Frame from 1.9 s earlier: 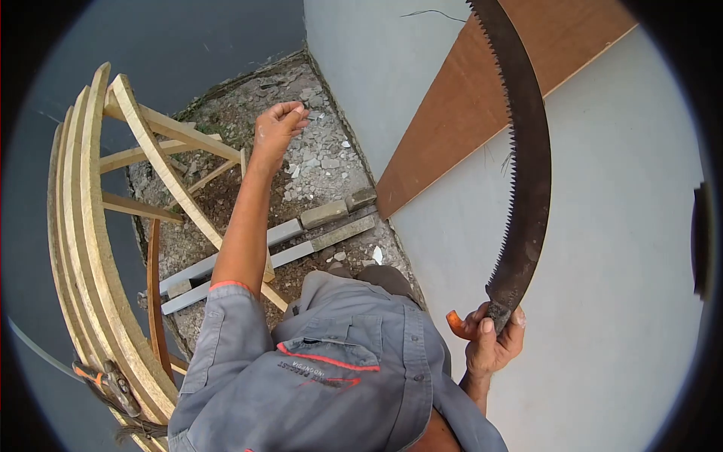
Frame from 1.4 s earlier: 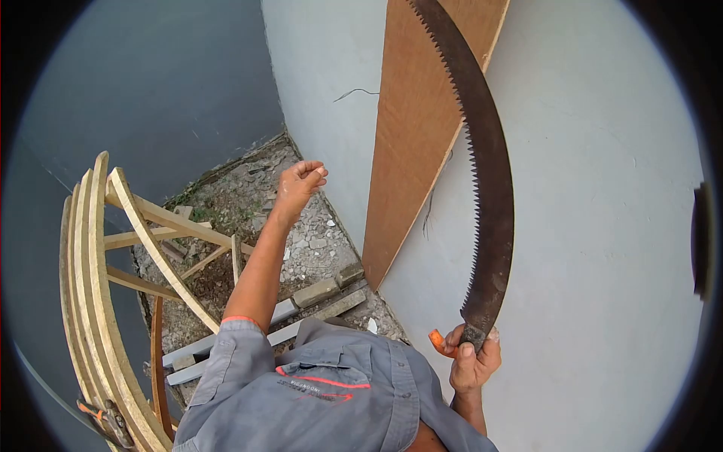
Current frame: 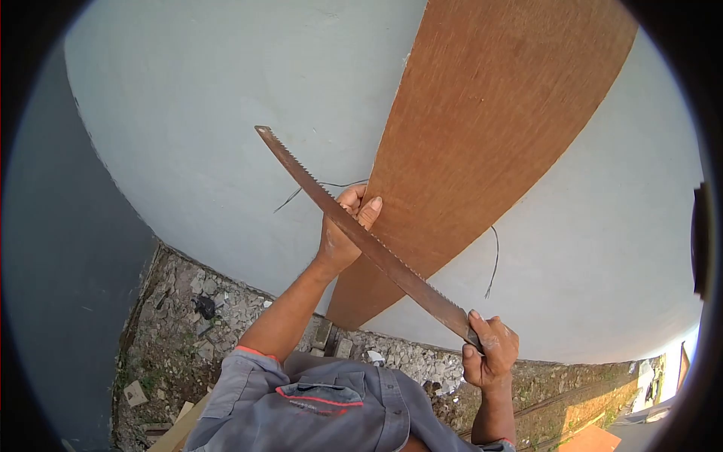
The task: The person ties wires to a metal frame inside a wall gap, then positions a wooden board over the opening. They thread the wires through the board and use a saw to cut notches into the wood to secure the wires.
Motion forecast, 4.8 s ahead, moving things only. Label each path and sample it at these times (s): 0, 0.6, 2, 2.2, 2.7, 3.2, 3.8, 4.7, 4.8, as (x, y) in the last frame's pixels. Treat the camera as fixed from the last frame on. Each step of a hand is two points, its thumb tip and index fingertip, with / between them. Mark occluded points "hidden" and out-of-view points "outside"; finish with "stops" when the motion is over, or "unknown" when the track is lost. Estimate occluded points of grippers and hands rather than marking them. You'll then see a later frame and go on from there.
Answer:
curved pruning saw with orange handle: (404, 277) (447, 255) (455, 260) (441, 249) (429, 241) (427, 236) (433, 234) (431, 244) (449, 259)
long brown plywood board: (486, 119) (484, 138) (494, 131) (501, 141) (493, 147) (493, 137) (494, 152) (503, 164) (504, 158)
left hand: (380, 198)/(384, 190) (356, 189)/(376, 192) (363, 182)/(379, 188) (377, 189)/(382, 182) (394, 204)/(386, 190) (391, 205)/(387, 188) (387, 205)/(385, 187) (387, 210)/(383, 197) (388, 211)/(385, 197)
right hand: (461, 340)/(472, 313) (501, 314)/(506, 294) (498, 313)/(503, 292) (490, 302)/(493, 280) (485, 295)/(491, 272) (476, 288)/(482, 265) (481, 282)/(486, 260) (484, 292)/(489, 272) (494, 300)/(500, 281)

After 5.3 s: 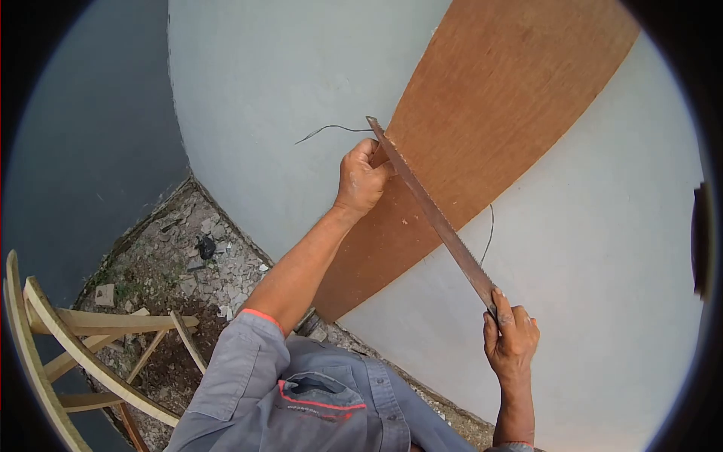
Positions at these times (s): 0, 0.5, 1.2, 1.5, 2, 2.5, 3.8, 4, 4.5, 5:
curved pruning saw with orange handle: (451, 240) (433, 221) (450, 241) (443, 246) (436, 226) (456, 257) (561, 338) (528, 338) (390, 315) (355, 289)
long brown plywood board: (494, 113) (486, 119) (487, 111) (477, 114) (475, 117) (476, 113) (476, 94) (464, 88) (465, 76) (477, 59)
left hand: (391, 161)/(387, 156) (393, 157)/(389, 153) (391, 160)/(389, 156) (392, 156)/(387, 151) (394, 158)/(391, 153) (388, 154)/(385, 152) (379, 137)/(384, 137) (383, 144)/(390, 144) (390, 154)/(401, 155) (349, 158)/(365, 150)
right hand: (483, 306)/(495, 280) (469, 296)/(481, 267) (484, 312)/(495, 286) (477, 316)/(489, 290) (475, 303)/(488, 275) (488, 322)/(501, 298) (472, 358)/(476, 351) (444, 338)/(452, 333) (319, 296)/(349, 306) (292, 283)/(327, 293)

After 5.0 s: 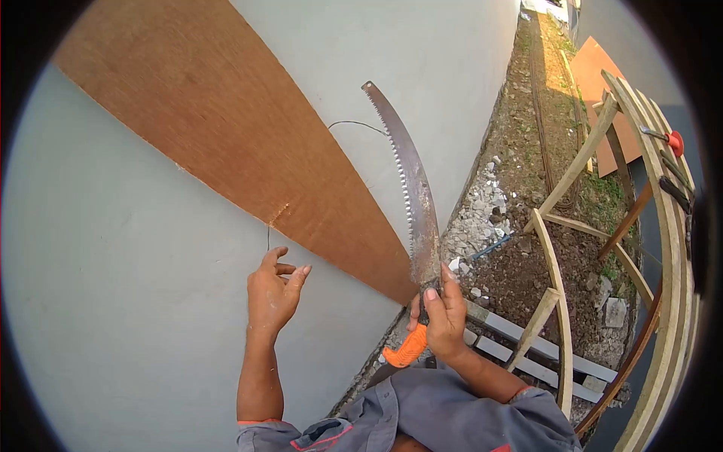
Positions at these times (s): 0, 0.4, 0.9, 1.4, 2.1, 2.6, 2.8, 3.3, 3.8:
curved pruning saw with orange handle: (424, 237) (378, 255) (354, 254) (345, 259) (349, 267) (344, 262) (342, 260) (351, 244) (348, 255)
long brown plywood board: (220, 130) (220, 130) (215, 86) (234, 71) (221, 74) (220, 76) (223, 77) (229, 70) (223, 69)
left hand: (300, 264)/(286, 251) (291, 129)/(288, 109) (319, 107)/(311, 109) (326, 105)/(319, 107) (334, 112)/(325, 112) (343, 112)/(327, 109) (336, 113)/(330, 115) (353, 117)/(341, 107) (349, 114)/(341, 116)
right hand: (431, 291)/(430, 261) (379, 306)/(397, 269) (352, 312)/(372, 277) (337, 308)/(359, 274) (335, 312)/(362, 279) unknown

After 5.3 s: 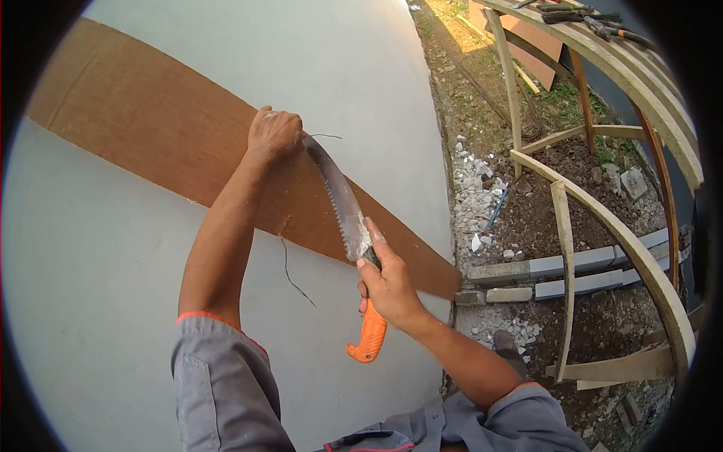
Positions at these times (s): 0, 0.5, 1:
curved pruning saw with orange handle: (352, 226) (368, 235) (354, 224)
right hand: (368, 263)/(376, 224) (375, 276)/(381, 234) (370, 274)/(377, 234)

